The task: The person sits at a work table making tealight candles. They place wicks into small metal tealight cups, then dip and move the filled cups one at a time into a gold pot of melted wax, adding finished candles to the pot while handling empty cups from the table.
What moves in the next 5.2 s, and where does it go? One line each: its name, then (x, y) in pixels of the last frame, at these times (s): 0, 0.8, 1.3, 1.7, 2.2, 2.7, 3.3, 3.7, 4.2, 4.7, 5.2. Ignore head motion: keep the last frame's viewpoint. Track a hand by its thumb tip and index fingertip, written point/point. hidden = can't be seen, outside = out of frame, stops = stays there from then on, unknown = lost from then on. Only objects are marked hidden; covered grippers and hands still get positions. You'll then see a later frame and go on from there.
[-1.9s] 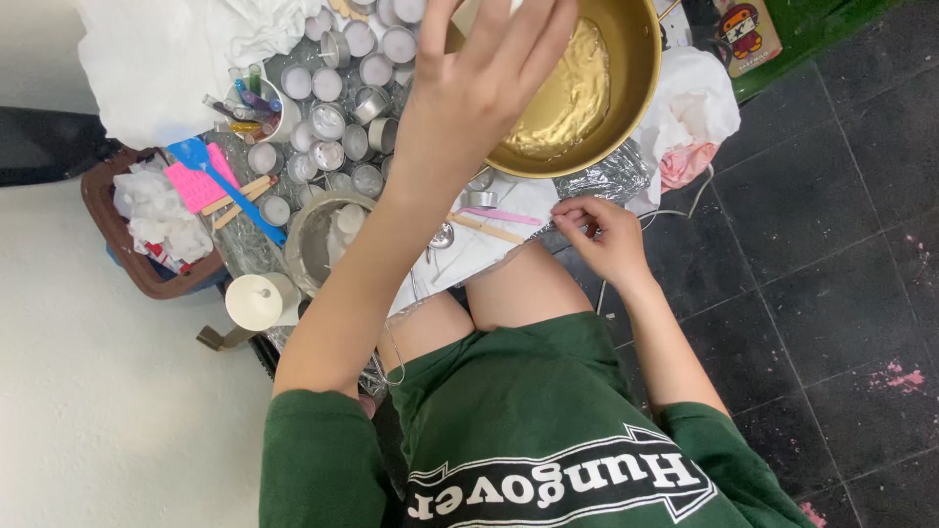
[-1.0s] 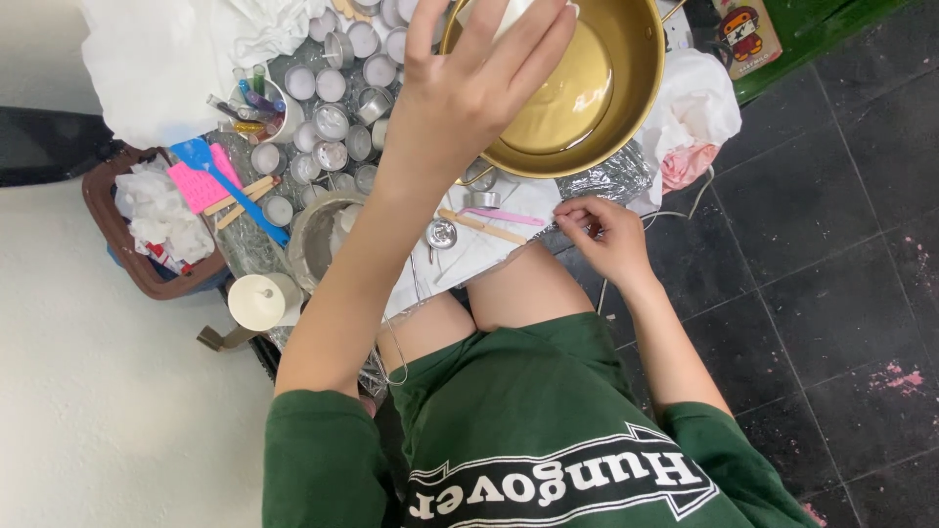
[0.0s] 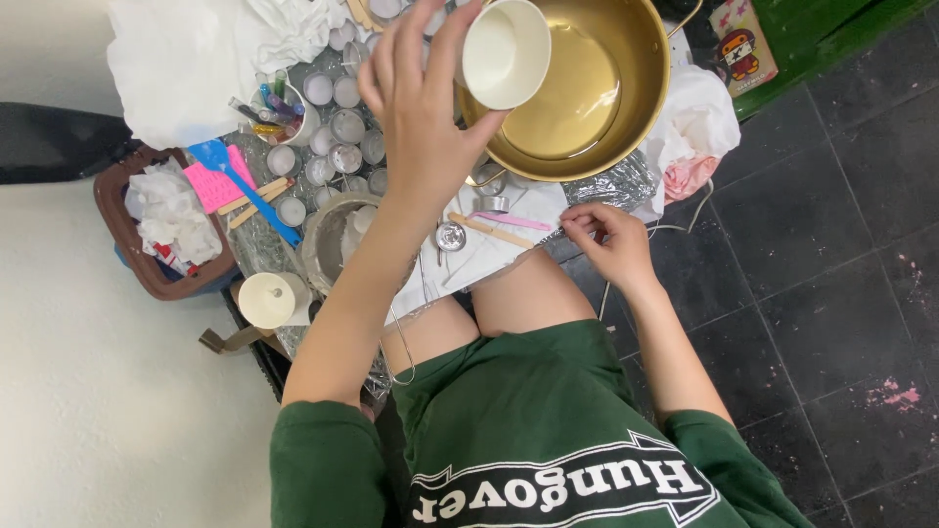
empty white paper cup: (503, 54) (274, 216) (228, 257) (296, 260) (302, 280) (270, 279) (324, 317) (356, 324) (365, 331) (357, 341) (398, 334)
white tissue sheet: (293, 29) hidden hidden hidden hidden (253, 39) (358, 182) (408, 218) (366, 225) (409, 270) (465, 267)
left hand: (511, 105)/(469, 14) (312, 243)/(209, 206) (268, 270)/(194, 258) (332, 280)/(250, 257) (335, 299)/(247, 281) (308, 307)/(198, 288) (372, 327)/(264, 303) (391, 353)/(320, 309) (400, 354)/(326, 325) (402, 351)/(310, 333) (419, 359)/(367, 330)
right hand: (568, 225)/(566, 215) (553, 243)/(558, 233) (493, 192)/(491, 193) (472, 211)/(468, 206) (300, 5)/(295, 6) (169, 16)/(226, 38) (315, 332)/(306, 313) (376, 352)/(370, 351) (352, 342)/(277, 305) (399, 354)/(353, 340) (427, 314)/(411, 311)

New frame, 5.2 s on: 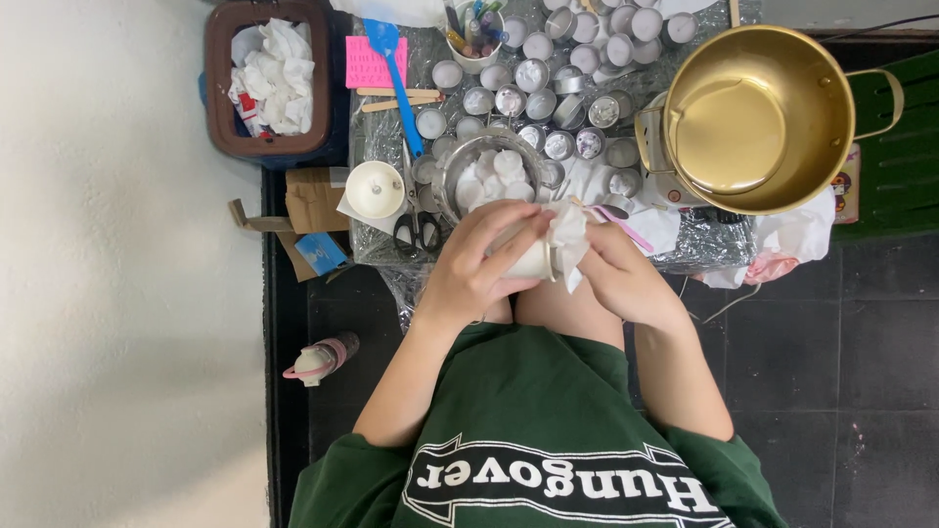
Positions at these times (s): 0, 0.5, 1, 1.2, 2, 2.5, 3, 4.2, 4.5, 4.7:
empty white paper cup: (525, 252) (366, 122) (371, 130) (375, 132) (385, 126) (393, 121) stops
white tissue sheet: (566, 239) (588, 201) (587, 196) (562, 187) (489, 57) outside outside outside outside outside
left hand: (534, 281)/(544, 221) (395, 134)/(320, 100) (399, 156)/(342, 104) (412, 141)/(334, 96) (413, 28)/(395, 18) outside outside (450, 28)/outside (426, 5)/outside (402, 110)/(375, 67)
right hand: (564, 245)/(542, 240) (647, 199)/(604, 180) (633, 201)/(607, 179) (627, 195)/(601, 175) (561, 42)/(531, 26) outside outside (489, 10)/outside outside outside

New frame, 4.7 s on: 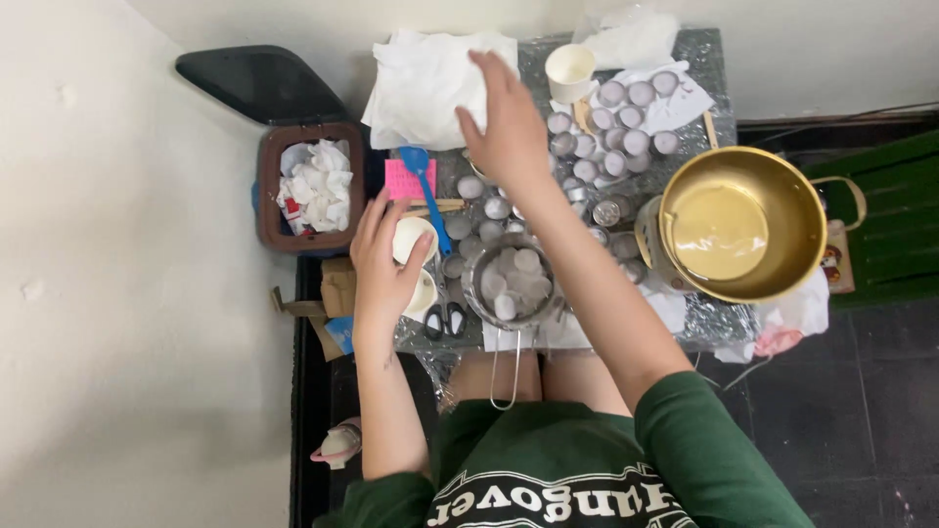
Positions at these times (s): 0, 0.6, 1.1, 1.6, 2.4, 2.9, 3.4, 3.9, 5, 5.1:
left hand: (430, 235)/(406, 200) (428, 292)/(365, 258) (479, 353)/(445, 317) (487, 361)/(480, 334) (493, 374)/(487, 358) (510, 378)/(502, 361) (514, 375)/(499, 359) (514, 375)/(498, 356) (505, 372)/(493, 354) (505, 371)/(493, 352)
right hand: (462, 112)/(478, 51) (595, 335)/(597, 305) (591, 322)/(603, 301) (592, 320)/(594, 313) (581, 322)/(595, 305) (688, 322)/(691, 320) (735, 305)/(761, 306) stops

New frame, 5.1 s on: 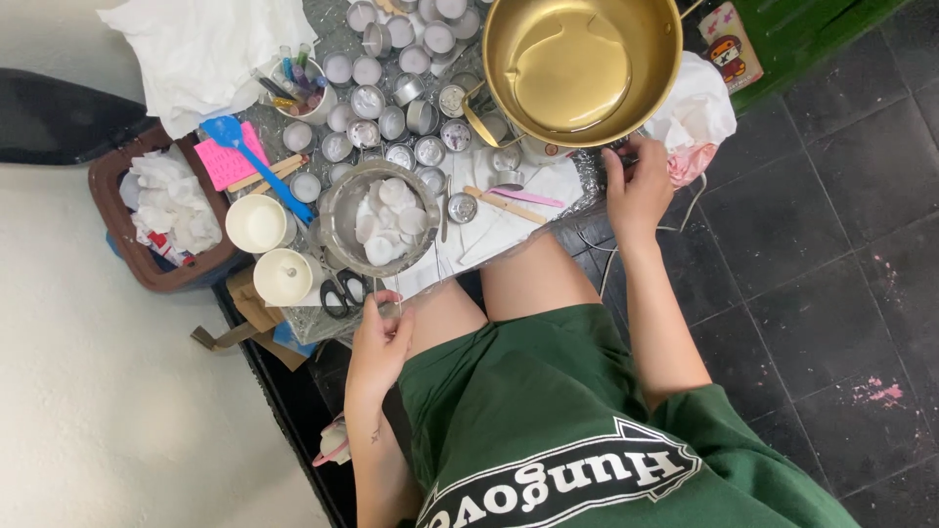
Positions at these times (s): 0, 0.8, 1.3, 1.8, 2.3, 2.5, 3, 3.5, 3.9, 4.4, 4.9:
tealight in metal cup: (340, 175) (340, 175) (340, 175) (340, 175) (340, 175) (340, 175) (340, 175) (340, 175) (336, 184) (458, 71) (559, 71)
metal strainer with wax pieces: (380, 219) (380, 216) (380, 214) (391, 221) (390, 239) (394, 239) (377, 238) stops
left hand: (413, 314)/(397, 301) (410, 311)/(396, 302) (410, 309)/(394, 299) (417, 322)/(399, 310) (403, 335)/(392, 319) (400, 342)/(383, 321) (323, 336)/(301, 308) (307, 317)/(287, 294) (308, 315)/(293, 293) (343, 301)/(325, 271) (372, 321)/(365, 292)
right hand: (607, 152)/(626, 145) (599, 159)/(630, 130) (601, 157)/(625, 136) (608, 154)/(629, 140) (618, 159)/(634, 137) (691, 176)/(725, 155) (339, 137)/(320, 117) (354, 138)/(337, 132) (319, 173)/(317, 169) (446, 53)/(453, 41) (563, 48)/(558, 42)

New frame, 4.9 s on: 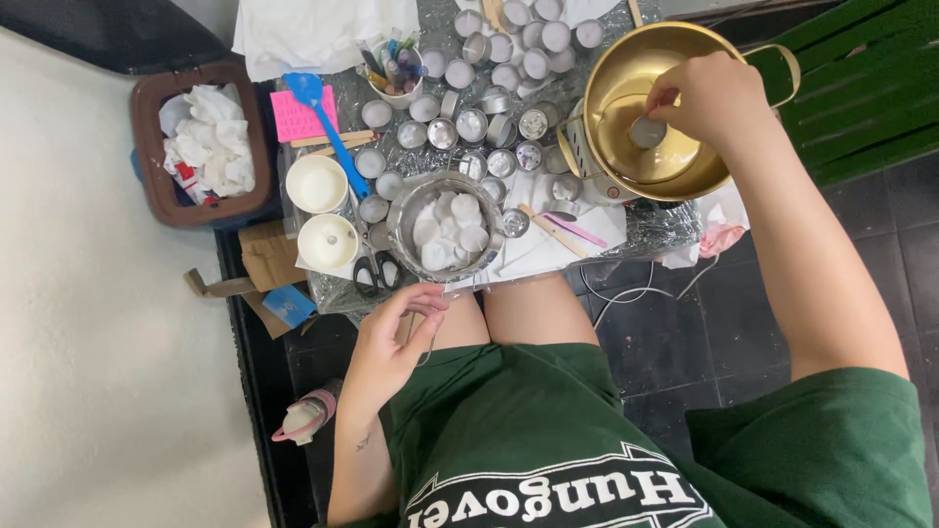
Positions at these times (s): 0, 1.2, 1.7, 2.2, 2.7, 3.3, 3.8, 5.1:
tealight in metal cup: (389, 186) hidden (461, 151) (556, 156) (628, 160) (628, 160) (624, 161) (657, 151)
left hand: (441, 320)/(440, 290) (381, 200)/(374, 200) (481, 143)/(479, 145) (639, 146)/(638, 150) (536, 134)/(536, 130) (372, 181)/(366, 170) (378, 183)/(368, 170) (537, 172)/(531, 168)
right hand: (661, 114)/(657, 107) (725, 271)/(728, 266) (640, 276)/(645, 264) (634, 267)/(647, 265) (630, 269)/(643, 266) (632, 261)/(641, 260) (628, 172)/(634, 158) (671, 139)/(681, 131)

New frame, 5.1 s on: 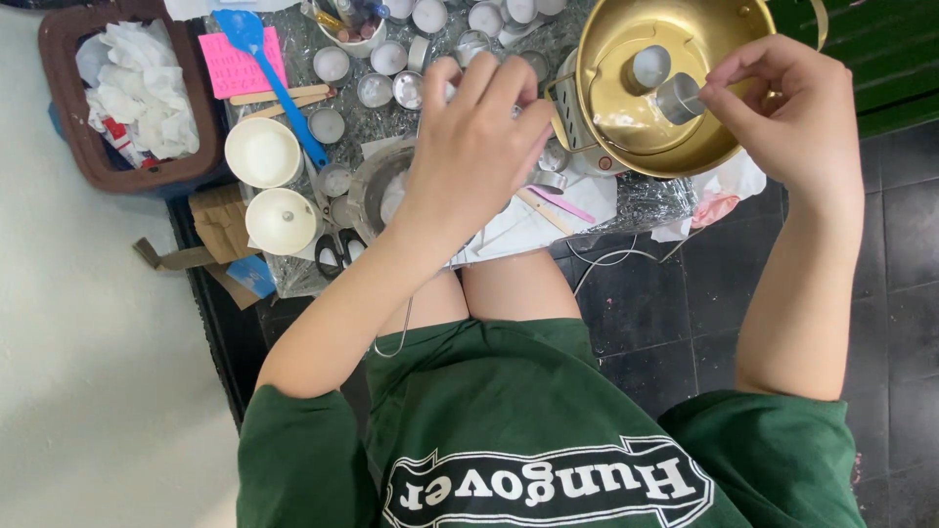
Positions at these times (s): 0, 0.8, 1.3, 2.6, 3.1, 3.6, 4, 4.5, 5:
tealight in metal cup: (679, 98) (745, 61) (754, 55) (662, 77) (697, 69) (709, 82) (694, 88) (721, 104) (548, 146)
left hand: (542, 130)/(534, 125) (554, 89)/(554, 89) (544, 84)/(536, 94) (555, 119)/(554, 109) (259, 153)/(254, 158) (288, 149)/(274, 157) (293, 162)/(283, 166) (425, 172)/(409, 174) (547, 201)/(517, 134)
right hand: (704, 88)/(719, 77) (766, 57)/(780, 46) (773, 51)/(784, 54) (688, 72)/(702, 73) (720, 65)/(737, 59) (725, 86)/(741, 86) (716, 84)/(742, 78) (738, 113)/(750, 107) (576, 137)/(580, 129)

